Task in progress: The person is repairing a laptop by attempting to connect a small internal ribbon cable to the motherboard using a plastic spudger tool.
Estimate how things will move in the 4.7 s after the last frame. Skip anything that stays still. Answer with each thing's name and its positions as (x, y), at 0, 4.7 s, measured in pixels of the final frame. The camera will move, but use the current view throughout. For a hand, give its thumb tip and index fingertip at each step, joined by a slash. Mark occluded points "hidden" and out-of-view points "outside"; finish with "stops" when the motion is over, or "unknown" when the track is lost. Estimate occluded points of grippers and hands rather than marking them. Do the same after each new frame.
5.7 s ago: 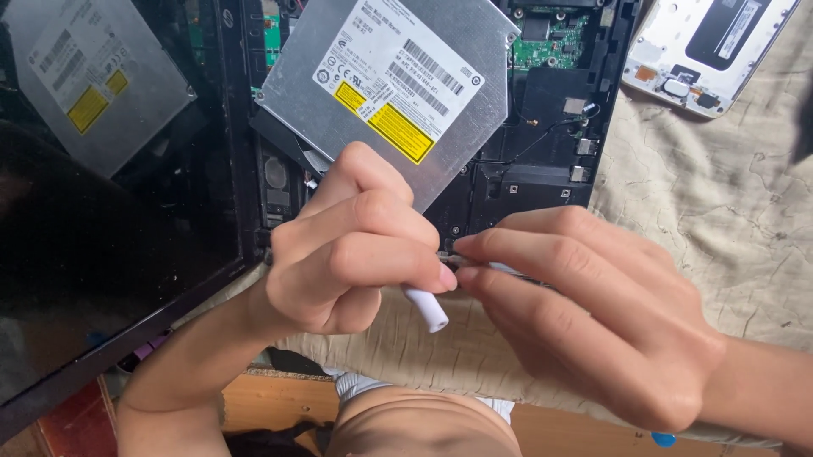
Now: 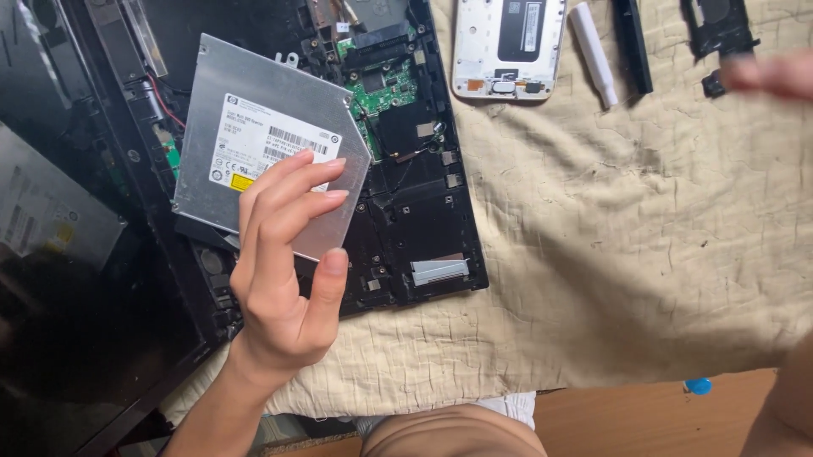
white plastic tool handle: (592, 53) (780, 66)
left hand: (345, 246)/(343, 200) (347, 273)/(361, 233)
right hand: (724, 67)/(715, 91) (787, 9)/(734, 30)

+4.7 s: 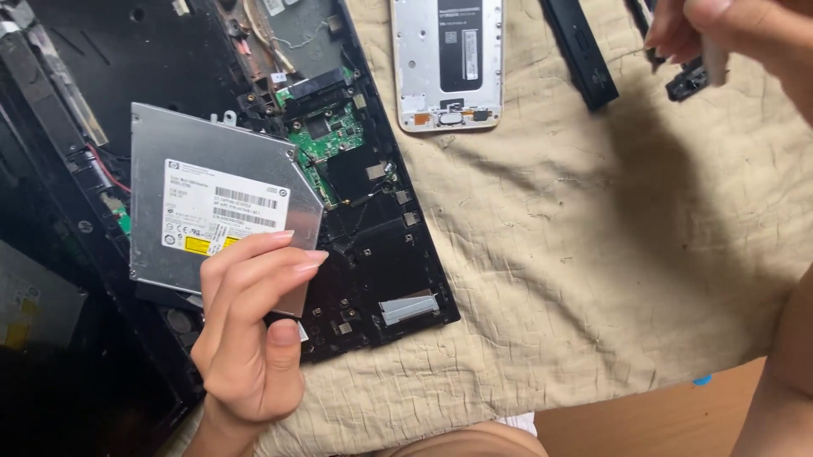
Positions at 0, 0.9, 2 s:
white plastic tool handle: (715, 53) (370, 278) (275, 307)
left hand: (299, 316)/(314, 271) (357, 327)/(339, 336) (270, 297)/(278, 274)

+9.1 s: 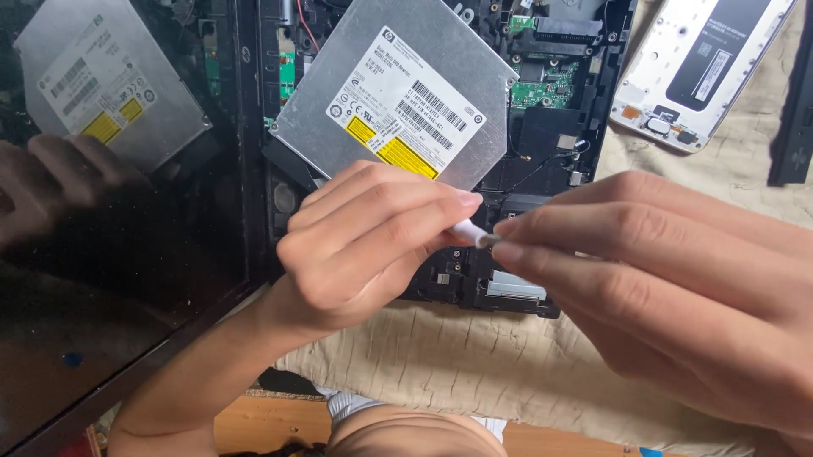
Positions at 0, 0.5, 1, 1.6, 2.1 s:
white plastic tool handle: (469, 232) (458, 245) (446, 226) (434, 247) (460, 270)
small metal screwdriver bit: hidden (484, 260) (469, 236) (462, 269) (486, 285)
left hand: (466, 225)/(472, 204) (443, 222)/(454, 219) (423, 219)/(429, 211) (446, 231)/(422, 227) (456, 265)/(453, 250)

